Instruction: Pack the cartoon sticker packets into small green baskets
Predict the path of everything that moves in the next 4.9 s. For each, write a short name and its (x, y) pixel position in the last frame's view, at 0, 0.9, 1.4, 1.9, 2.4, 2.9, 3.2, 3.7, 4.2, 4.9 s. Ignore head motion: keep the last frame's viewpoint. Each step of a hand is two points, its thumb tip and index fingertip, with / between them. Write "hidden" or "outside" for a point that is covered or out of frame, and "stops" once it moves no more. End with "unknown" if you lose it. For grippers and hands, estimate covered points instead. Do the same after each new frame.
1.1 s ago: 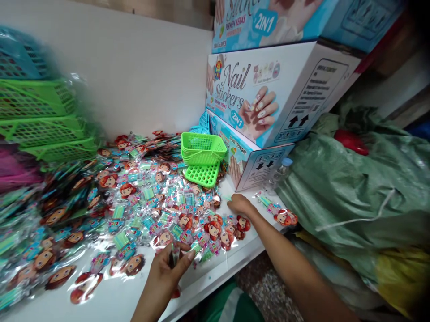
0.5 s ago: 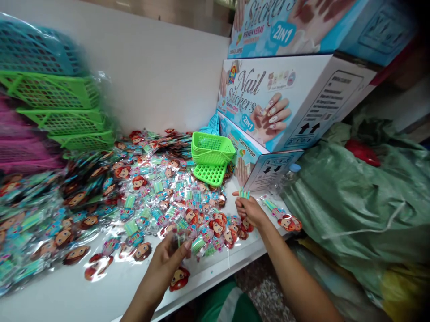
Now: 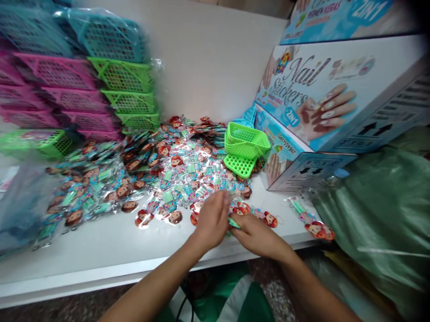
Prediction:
red-haired cartoon sticker packet: (210, 225) (204, 224) (196, 253) (196, 233) (198, 225) (204, 223) stops
bunch of green sticks: (234, 224) (229, 212) (239, 184) (218, 211) (219, 217) (218, 219) (216, 212) (219, 220) (219, 223) (218, 219)
left hand: (227, 200)/(231, 205) (218, 223)/(218, 229) (222, 232)/(220, 234) (214, 221)/(213, 224) (208, 220)/(207, 231) (204, 221)/(207, 222) (204, 219)/(206, 221) (203, 220)/(206, 219) stops
right hand: (230, 226)/(233, 234) (223, 218)/(222, 219) (225, 188)/(234, 198) (214, 218)/(219, 223) (223, 223)/(219, 230) (223, 227)/(220, 229) (223, 218)/(213, 205) (219, 229)/(231, 232) (217, 233)/(232, 230) (219, 226)/(231, 230)

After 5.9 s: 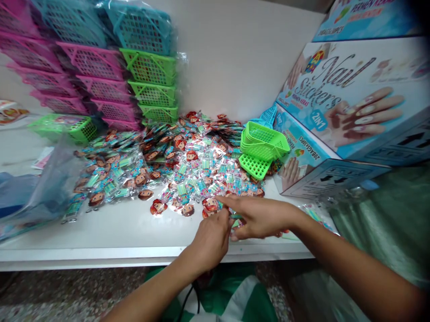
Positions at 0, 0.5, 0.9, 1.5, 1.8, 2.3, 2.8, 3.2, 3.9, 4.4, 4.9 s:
red-haired cartoon sticker packet: (215, 237) (210, 247) (213, 246) (216, 248) (216, 247) (218, 248) (218, 248) (218, 248) (221, 247) (224, 246) (230, 232)
bunch of green sticks: (234, 216) (223, 205) (223, 204) (227, 204) (228, 205) (229, 207) (230, 206) (231, 208) (235, 209) (237, 210) (235, 204)
left hand: (229, 225)/(232, 228) (227, 214)/(229, 222) (227, 213)/(230, 217) (229, 213)/(232, 218) (230, 213)/(234, 217) (231, 214)/(236, 214) (232, 214)/(236, 217) (233, 215)/(237, 221) (235, 216)/(239, 222) (239, 216)/(243, 219) (233, 211)/(234, 218)
right hand: (233, 232)/(217, 197) (227, 193)/(223, 201) (233, 208)/(233, 213) (233, 210)/(232, 211) (233, 207)/(230, 205) (235, 208)/(229, 207) (236, 210)/(232, 210) (234, 207)/(233, 212) (237, 211)/(234, 212) (240, 207)/(237, 211) (268, 202)/(264, 198)

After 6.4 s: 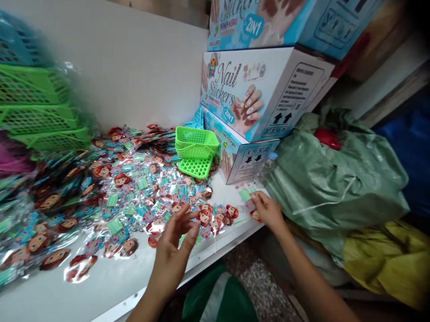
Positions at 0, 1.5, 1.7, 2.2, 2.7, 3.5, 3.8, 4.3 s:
left hand: (197, 227)/(188, 206) (221, 243)/(226, 228) (222, 243)/(226, 228) (205, 240)/(213, 227) (181, 256)/(184, 235) (134, 283)/(134, 264) (124, 298)/(126, 276) (122, 264)/(117, 248)
right hand: (252, 198)/(249, 199) (241, 222)/(241, 224) (241, 212)/(241, 213) (218, 184)/(217, 183) (207, 199)/(205, 196) (191, 152)/(191, 145) (192, 149)/(193, 149) (184, 141)/(188, 143)

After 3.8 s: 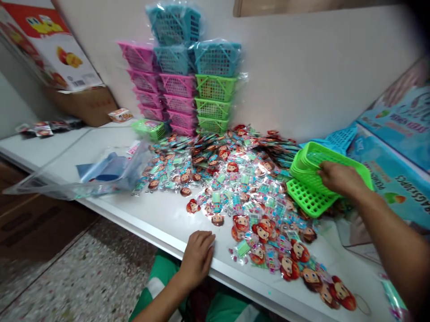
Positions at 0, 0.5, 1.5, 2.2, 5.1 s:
stack of green baskets: (329, 170) (323, 173) (236, 215) (244, 213) (236, 140)
left hand: (212, 250)/(218, 237) (216, 225)/(216, 211) (213, 197)/(209, 191) (240, 219)/(233, 198) (205, 173)/(209, 178)
right hand: (320, 172)/(321, 172) (322, 160)/(327, 164) (267, 199)/(262, 200) (242, 237)/(246, 244) (232, 238)/(219, 237)

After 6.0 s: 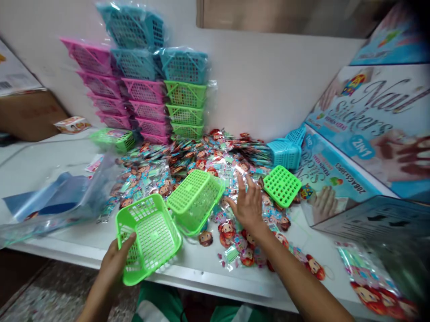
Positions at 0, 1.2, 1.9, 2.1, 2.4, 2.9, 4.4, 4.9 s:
stack of green baskets: (196, 201) (194, 216) (256, 135) (278, 143) (280, 150) stops
small green basket: (148, 237) hidden (139, 240) (142, 241) (151, 235) (151, 233) (137, 236) (137, 236)
bunch of cartoon sticker packets: hidden hidden hidden hidden hidden (213, 205) (190, 249) (193, 265)
right hand: (230, 196)/(236, 178) (211, 185)/(213, 191) (268, 143)/(267, 135) (267, 152)/(270, 143) (223, 193)/(228, 182) (208, 203)/(213, 202) (190, 220)/(195, 226) (205, 215)/(203, 217)

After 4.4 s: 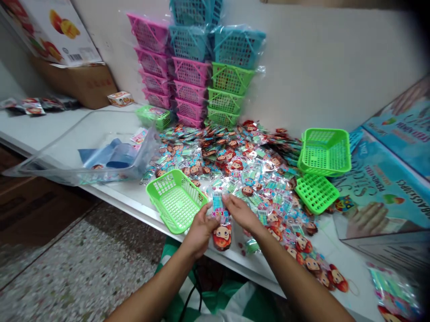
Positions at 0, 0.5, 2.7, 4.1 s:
bunch of cartoon sticker packets: (221, 224) (225, 236) (224, 228) (237, 248)
left hand: (222, 217)/(217, 204) (228, 225)/(227, 219) (230, 235)/(227, 235) (236, 242)/(240, 234)
right hand: (223, 199)/(225, 206) (234, 199)/(230, 201) (267, 146)/(258, 142) (266, 221)/(245, 219)

